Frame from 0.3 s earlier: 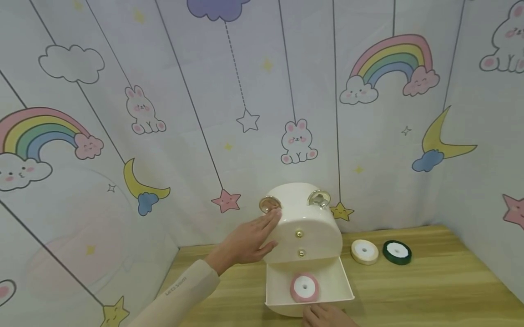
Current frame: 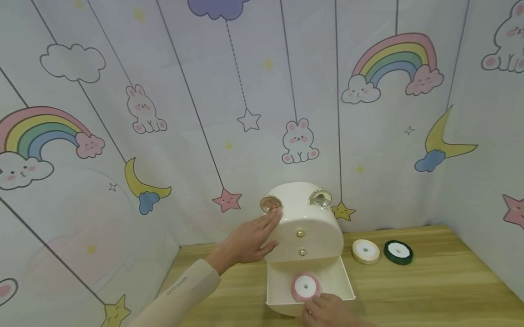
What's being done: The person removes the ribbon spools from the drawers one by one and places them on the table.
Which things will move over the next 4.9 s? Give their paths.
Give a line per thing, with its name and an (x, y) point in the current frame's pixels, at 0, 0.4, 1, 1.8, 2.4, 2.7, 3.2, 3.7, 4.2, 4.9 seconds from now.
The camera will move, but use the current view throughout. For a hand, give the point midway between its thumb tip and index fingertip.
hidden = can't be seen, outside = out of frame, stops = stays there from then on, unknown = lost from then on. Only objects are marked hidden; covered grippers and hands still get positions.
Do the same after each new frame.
right hand: (298, 313) (297, 298) (296, 288) (296, 290) (297, 290) (296, 292) (299, 292) (296, 292) (296, 292) (296, 286)

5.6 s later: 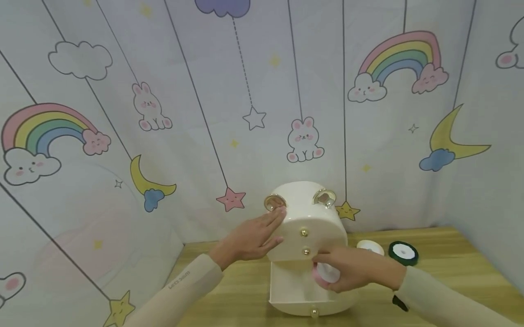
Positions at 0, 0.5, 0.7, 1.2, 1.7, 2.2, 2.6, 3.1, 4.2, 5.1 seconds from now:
pink ribbon spool: (327, 274) (340, 269) (344, 268) (351, 263) (368, 253) (382, 256) (391, 263) (396, 272) (397, 277) hidden
right hand: (315, 273) (325, 267) (329, 266) (338, 261) (353, 253) (367, 255) (375, 261) (379, 270) (382, 273) (368, 270)

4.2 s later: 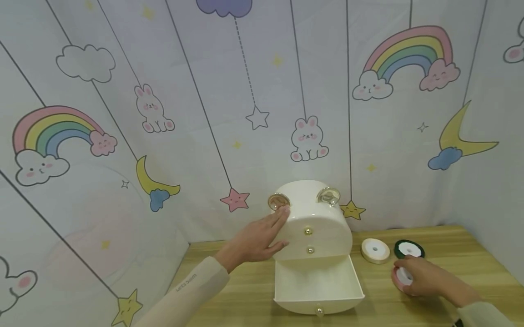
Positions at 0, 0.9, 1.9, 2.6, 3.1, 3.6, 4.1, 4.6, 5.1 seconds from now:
white drawer with gold knob: (318, 287) (318, 287) (318, 287) (318, 287) (317, 288) (317, 287) (317, 286) (317, 282) (316, 276)
right hand: (388, 273) (373, 270) (331, 302) (320, 314) (309, 322) unknown

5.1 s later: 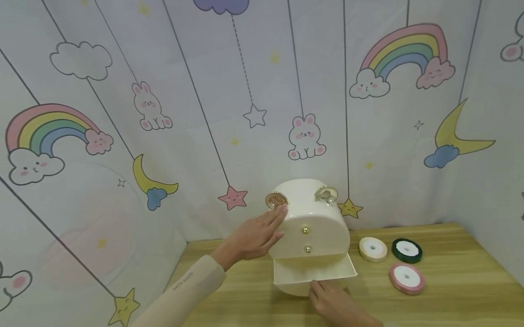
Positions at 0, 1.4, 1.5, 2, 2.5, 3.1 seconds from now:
white drawer with gold knob: (314, 274) (311, 265) stops
right hand: (309, 288) (306, 270) (306, 270) (306, 265) stops

